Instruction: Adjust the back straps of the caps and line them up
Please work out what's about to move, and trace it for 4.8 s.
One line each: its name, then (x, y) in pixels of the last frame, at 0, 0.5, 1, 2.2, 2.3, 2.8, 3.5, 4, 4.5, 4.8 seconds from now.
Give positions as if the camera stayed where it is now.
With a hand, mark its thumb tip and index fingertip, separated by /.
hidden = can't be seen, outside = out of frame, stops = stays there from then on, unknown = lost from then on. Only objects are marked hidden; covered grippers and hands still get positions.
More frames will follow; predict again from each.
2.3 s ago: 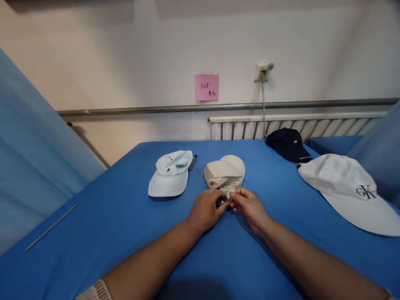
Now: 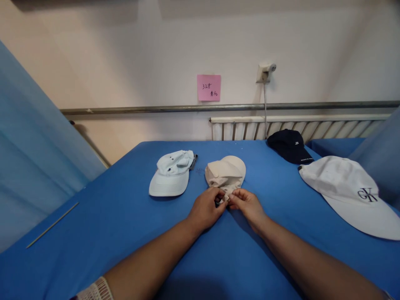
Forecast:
left hand: (226, 202)/(225, 200) (227, 202)/(225, 201) (223, 200)/(222, 197) (227, 207)/(227, 204) (227, 207)/(226, 204) (220, 194)/(220, 192) (222, 192)/(224, 196) (224, 194)/(226, 199) (226, 202)/(227, 201) (224, 201)/(225, 203)
right hand: (228, 194)/(230, 198) (229, 193)/(231, 200) (234, 188)/(231, 194) (235, 195)/(233, 189) (234, 194)/(233, 190) (230, 196)/(232, 193) (229, 202)/(226, 191) (232, 196)/(228, 194) (229, 196)/(230, 202) (227, 199)/(229, 202)

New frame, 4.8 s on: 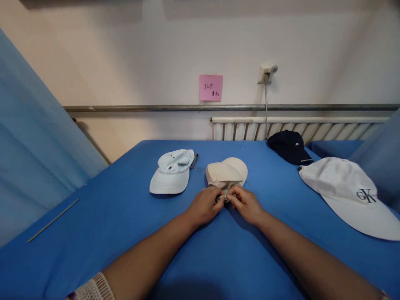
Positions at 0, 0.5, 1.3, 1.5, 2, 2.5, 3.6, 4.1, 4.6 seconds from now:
left hand: (224, 199)/(225, 201) (226, 202)/(225, 202) (226, 200)/(224, 202) (227, 200)/(227, 200) (227, 205)/(233, 200) (227, 203)/(231, 198) (226, 195)/(227, 196) (225, 193)/(220, 193) (226, 193)/(218, 194)
right hand: (227, 198)/(228, 200) (229, 198)/(230, 201) (226, 194)/(231, 205) (227, 194)/(230, 204) (229, 193)/(234, 201) (228, 197)/(232, 201) (230, 192)/(234, 194) (227, 193)/(231, 197) (226, 195)/(229, 199)

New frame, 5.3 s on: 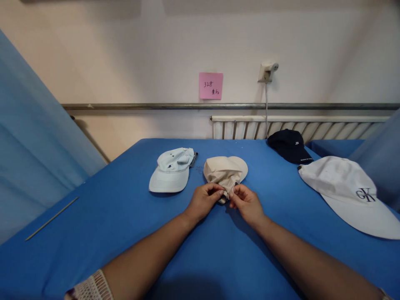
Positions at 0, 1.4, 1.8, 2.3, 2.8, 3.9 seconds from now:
right hand: (228, 192)/(232, 196) (229, 191)/(232, 195) (228, 192)/(231, 199) (228, 195)/(228, 194) (230, 198)/(228, 198) (226, 200)/(233, 204)

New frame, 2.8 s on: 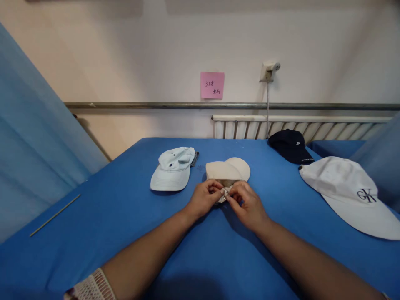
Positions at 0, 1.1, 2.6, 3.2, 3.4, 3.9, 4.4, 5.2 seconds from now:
left hand: (227, 192)/(223, 191) (228, 197)/(228, 196) (226, 198)/(230, 191) (222, 199)/(227, 197) (218, 199)/(226, 192) (227, 203)/(231, 194) (227, 202)/(231, 198) (217, 192)/(221, 186)
right hand: (230, 197)/(229, 196) (227, 199)/(233, 202) (232, 200)/(231, 196) (238, 195)/(239, 196) (240, 193)/(241, 193) (237, 196)/(236, 190) (232, 198)/(234, 196) (239, 192)/(242, 192)

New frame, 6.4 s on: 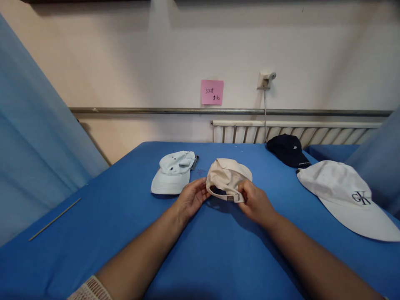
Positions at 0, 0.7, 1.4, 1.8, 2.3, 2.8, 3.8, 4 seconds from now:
beige baseball cap: (229, 179) (226, 184) (228, 182) (229, 190) (233, 191) (231, 194) stops
left hand: (208, 181)/(210, 180) (206, 185)/(209, 176) (208, 187)/(216, 181) (213, 188)/(221, 184) (212, 186)/(213, 184) (214, 187)/(215, 188) (210, 184)/(211, 184) (207, 181)/(208, 182)
right hand: (241, 199)/(239, 195) (233, 211)/(229, 195) (242, 195)/(244, 201) (237, 190)/(241, 197) (250, 182)/(253, 190) (247, 188)/(250, 196) (243, 189)/(244, 195) (243, 192)/(246, 198)

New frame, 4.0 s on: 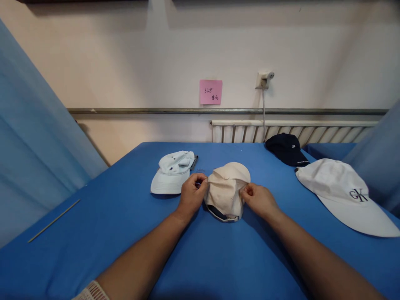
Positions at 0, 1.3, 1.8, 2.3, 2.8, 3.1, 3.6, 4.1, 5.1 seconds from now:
left hand: (207, 181)/(208, 181) (211, 187)/(214, 186) (209, 185)/(212, 185) (212, 185)/(216, 181) (223, 205)/(217, 202) (220, 204)/(218, 204) (225, 203)/(213, 204) (218, 205)/(216, 208) (222, 205)/(215, 205)
right hand: (243, 191)/(246, 197) (240, 198)/(239, 199) (244, 200)/(248, 198) (243, 195)/(248, 198) (241, 197)/(247, 201) stops

